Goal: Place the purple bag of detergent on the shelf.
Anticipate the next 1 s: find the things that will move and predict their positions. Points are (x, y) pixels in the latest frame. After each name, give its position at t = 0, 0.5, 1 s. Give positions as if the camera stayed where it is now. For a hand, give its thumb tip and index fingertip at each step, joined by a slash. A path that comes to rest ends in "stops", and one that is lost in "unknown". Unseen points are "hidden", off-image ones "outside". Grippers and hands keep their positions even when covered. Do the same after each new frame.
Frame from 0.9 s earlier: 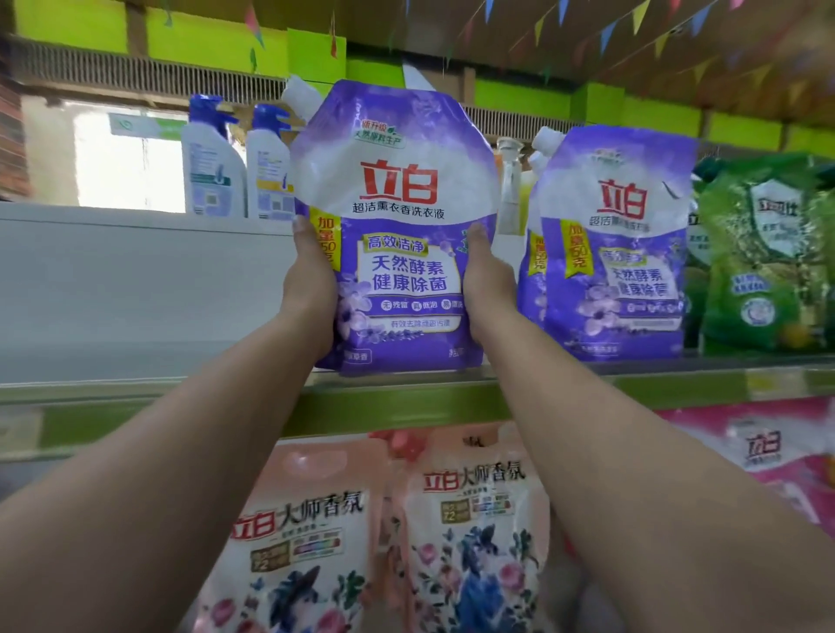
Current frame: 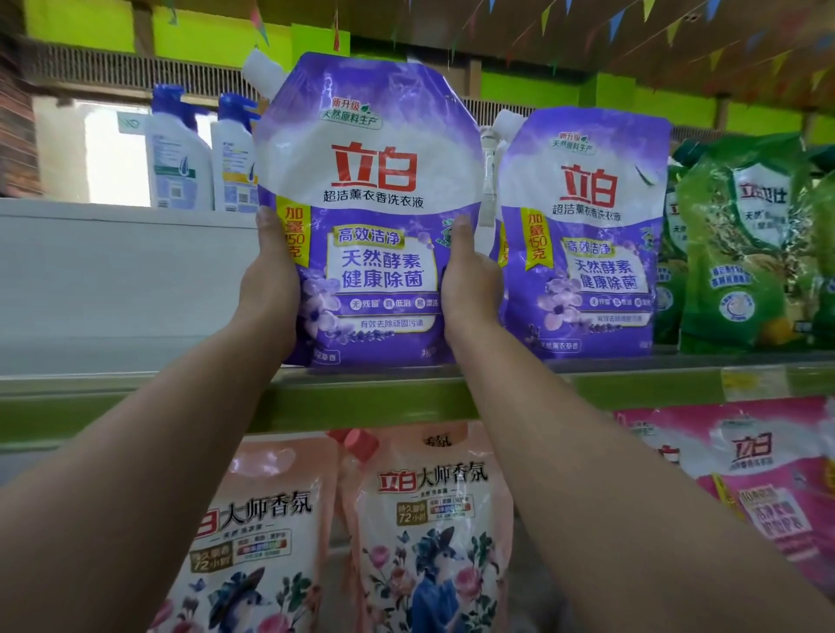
left hand: (259, 202)/(317, 265) (262, 203)/(313, 260) (276, 212)/(282, 246)

